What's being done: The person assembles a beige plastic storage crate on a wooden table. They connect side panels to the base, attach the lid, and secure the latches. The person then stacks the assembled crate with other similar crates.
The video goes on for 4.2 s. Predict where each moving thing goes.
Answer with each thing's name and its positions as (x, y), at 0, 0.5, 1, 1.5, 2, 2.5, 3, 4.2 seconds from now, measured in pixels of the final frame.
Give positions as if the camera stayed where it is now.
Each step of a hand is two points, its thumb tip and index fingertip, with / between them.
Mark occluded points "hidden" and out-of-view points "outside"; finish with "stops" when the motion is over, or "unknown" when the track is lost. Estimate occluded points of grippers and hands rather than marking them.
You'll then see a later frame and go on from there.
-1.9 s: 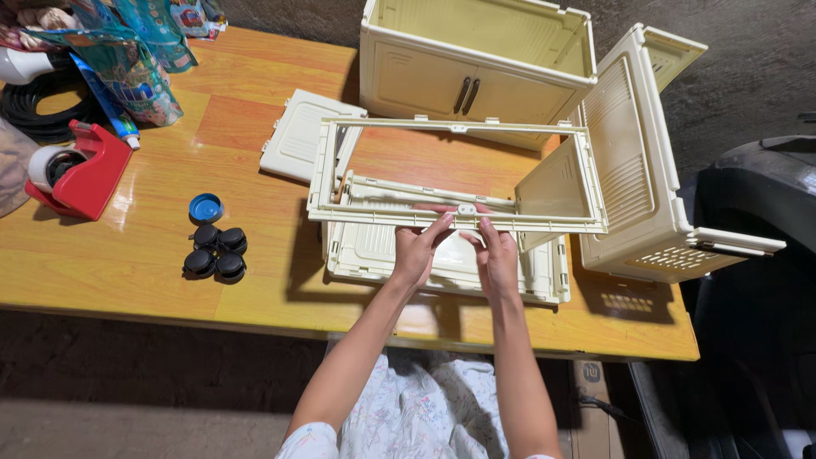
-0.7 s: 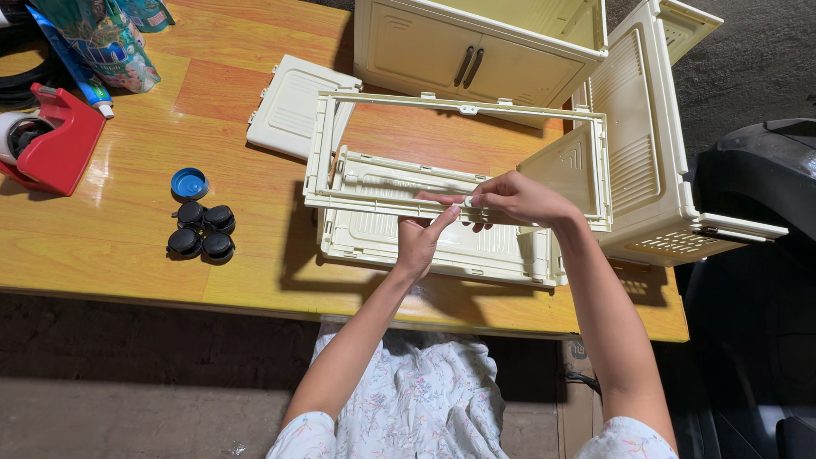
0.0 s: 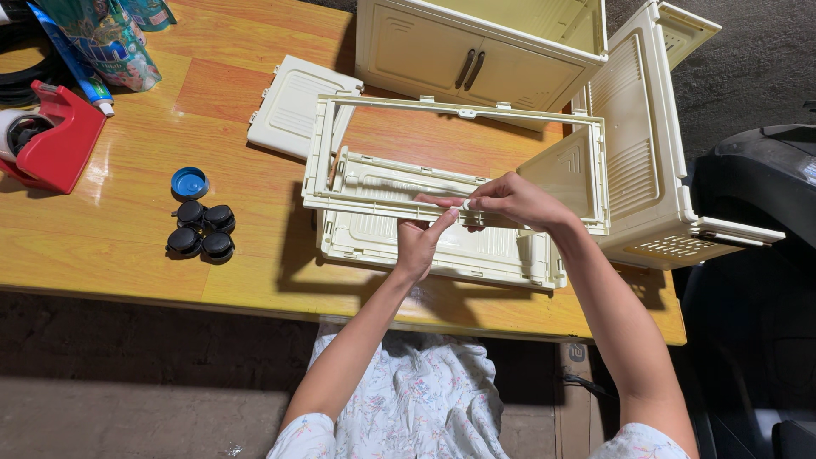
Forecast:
right hand: (472, 205)/(464, 206) (471, 206)/(464, 207) (469, 205)/(464, 204) (477, 206)/(468, 205) (473, 211)/(470, 195) (475, 204)/(471, 191) (472, 197)/(466, 202) (473, 201)/(470, 204)

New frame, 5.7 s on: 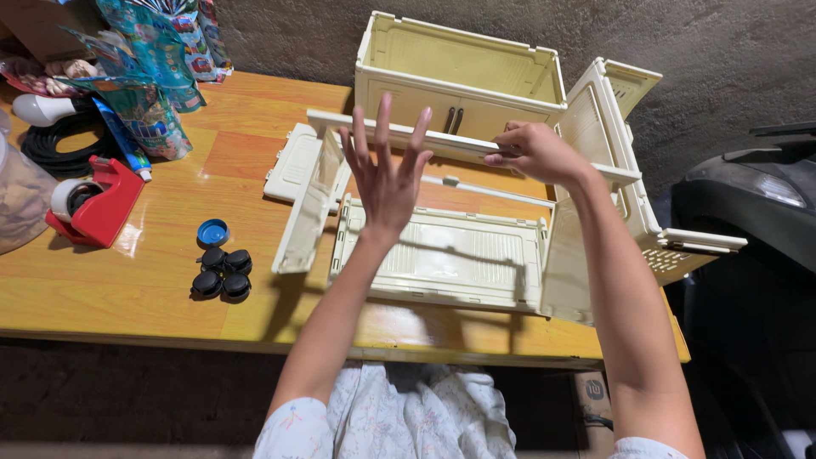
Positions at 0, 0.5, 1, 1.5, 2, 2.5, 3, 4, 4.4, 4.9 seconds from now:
beige crate front frame with two doors: (453, 172) (454, 237) (445, 241) (434, 241) (437, 232) (436, 242) (436, 251) (433, 258) (439, 250) (440, 249)
left hand: (429, 151)/(426, 117) (426, 195)/(432, 187) (420, 195)/(421, 188) (406, 214)/(411, 203) (433, 222)/(435, 209) (466, 244)/(470, 236) (421, 229)/(420, 220) (419, 226)/(411, 205) (436, 254)/(436, 247) (431, 259)/(430, 246)
right hand: (487, 164)/(494, 163) (478, 206)/(478, 204) (458, 205)/(466, 202) (456, 217)/(452, 198) (447, 228)/(431, 210) (472, 234)/(477, 230) (441, 248)/(452, 246) (425, 220)/(426, 215) (441, 249)/(445, 247) (435, 256)/(442, 245)

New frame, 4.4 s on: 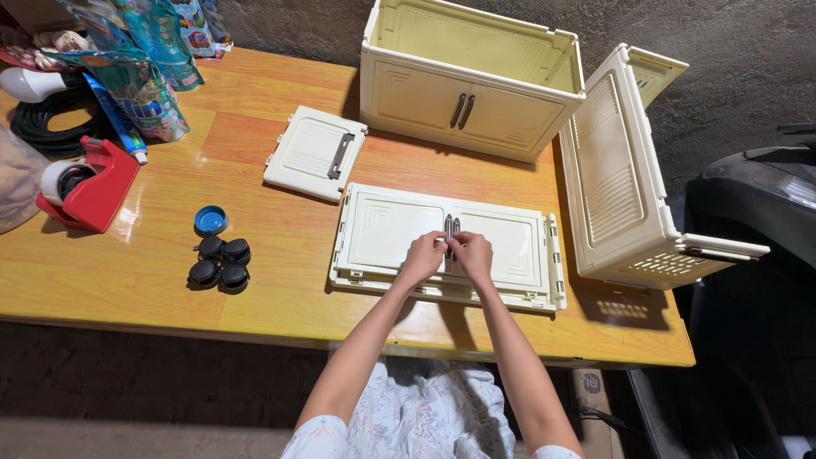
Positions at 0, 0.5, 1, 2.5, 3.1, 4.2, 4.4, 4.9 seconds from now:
beige crate front frame with two doors: (449, 241) (450, 240) (448, 237) (437, 235) (437, 235) (437, 235) (437, 235) (425, 244)
small beige side panels with dark handle: (315, 153) (315, 153) (315, 153) (317, 144) (436, 169) (495, 246) (499, 245) (490, 248)
left hand: (444, 244)/(445, 236) (439, 248)/(439, 235) (443, 249)/(439, 231) (308, 166)/(282, 179) (393, 163)/(378, 156) (461, 237)/(444, 223) (456, 245)/(438, 224) (452, 261)/(432, 241)
right hand: (449, 238)/(454, 236) (443, 245)/(451, 234) (447, 241)/(452, 235) (335, 146)/(351, 145) (493, 188)/(489, 193) (535, 270)/(544, 274) (567, 267)/(577, 261) (557, 271)/(568, 278)

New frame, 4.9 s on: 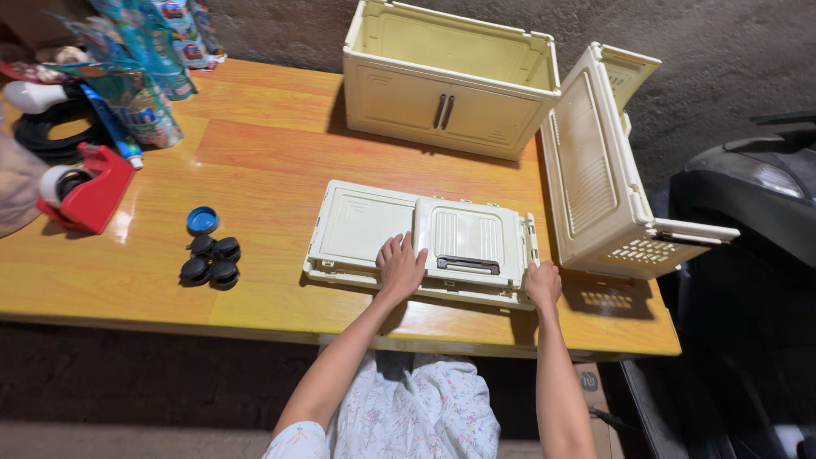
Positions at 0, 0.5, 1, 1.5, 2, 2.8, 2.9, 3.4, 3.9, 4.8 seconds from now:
beige crate front frame with two doors: (395, 233) (361, 232) (340, 210) (315, 159) (272, 124) (273, 90) (267, 87) (261, 87) (260, 88) (275, 106)
flat beige crate base: (427, 289) (398, 284) (370, 266) (313, 223) (309, 225) (257, 195) (249, 192) (230, 196) (232, 194) (230, 202)
small beige side panels with dark handle: (465, 240) (431, 231) (405, 216) (355, 185) (299, 160) (265, 126) (260, 124) (242, 126) (237, 125) (234, 136)
left hand: (425, 251)/(407, 233) (374, 261)/(372, 304) (342, 250)/(338, 254) (340, 243)/(319, 236) (268, 225)/(248, 200) (195, 169)/(201, 177) (181, 170)/(192, 177) (192, 217)/(168, 195) (205, 186)/(177, 166) (218, 165)/(189, 152)
right hand: (531, 260)/(543, 267) (500, 256)/(501, 264) (468, 253)/(463, 255) (396, 238)/(395, 238) (370, 204)/(357, 216) (300, 187)/(296, 196) (296, 186)/(292, 195) (270, 190)/(285, 187) (265, 194)/(274, 194) (254, 177)/(262, 154)

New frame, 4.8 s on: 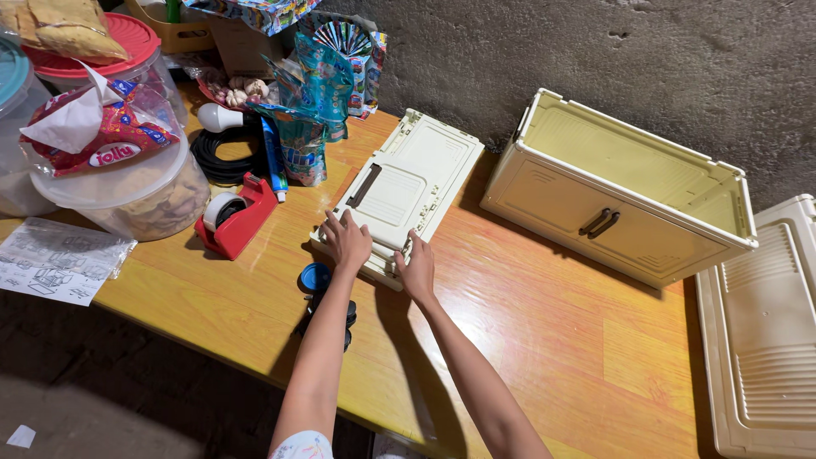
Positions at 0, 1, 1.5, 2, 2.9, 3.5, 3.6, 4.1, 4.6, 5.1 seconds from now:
open-top beige crate with double doors: (625, 191) (625, 191) (618, 197) (621, 198) (609, 320) (608, 336) (601, 334) (592, 340) (582, 352) (556, 338)
left hand: (365, 227)/(344, 207) (584, 281)/(580, 248) (601, 214)/(617, 185) (592, 196)/(602, 187) (568, 337)/(575, 330) (637, 392)/(637, 371) (637, 388)/(636, 372) (634, 404)/(628, 389) (618, 428)/(615, 409) (714, 339)/(730, 313)
right hand: (398, 251)/(413, 230) (600, 284)/(621, 268) (651, 237)/(670, 206) (653, 220)/(659, 212) (651, 375)/(654, 362) (681, 403)/(694, 383) (726, 408)/(742, 392) (800, 423)/(811, 436) (781, 405)/(809, 404) (750, 356)/(765, 325)

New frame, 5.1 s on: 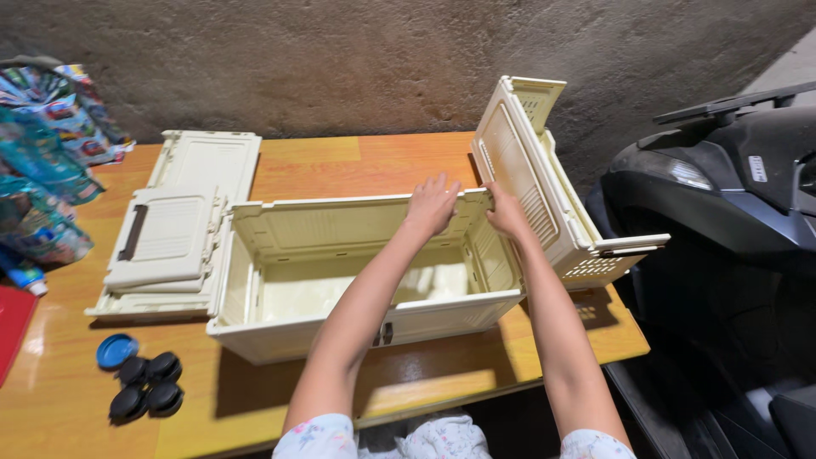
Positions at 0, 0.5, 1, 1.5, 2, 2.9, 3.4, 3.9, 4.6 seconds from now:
open-top beige crate with double doors: (363, 274) (348, 283) stops
left hand: (452, 213)/(453, 189) (455, 227)/(452, 216) (462, 218)/(466, 211) stops
right hand: (486, 211)/(485, 185) (483, 219)/(482, 202) stops

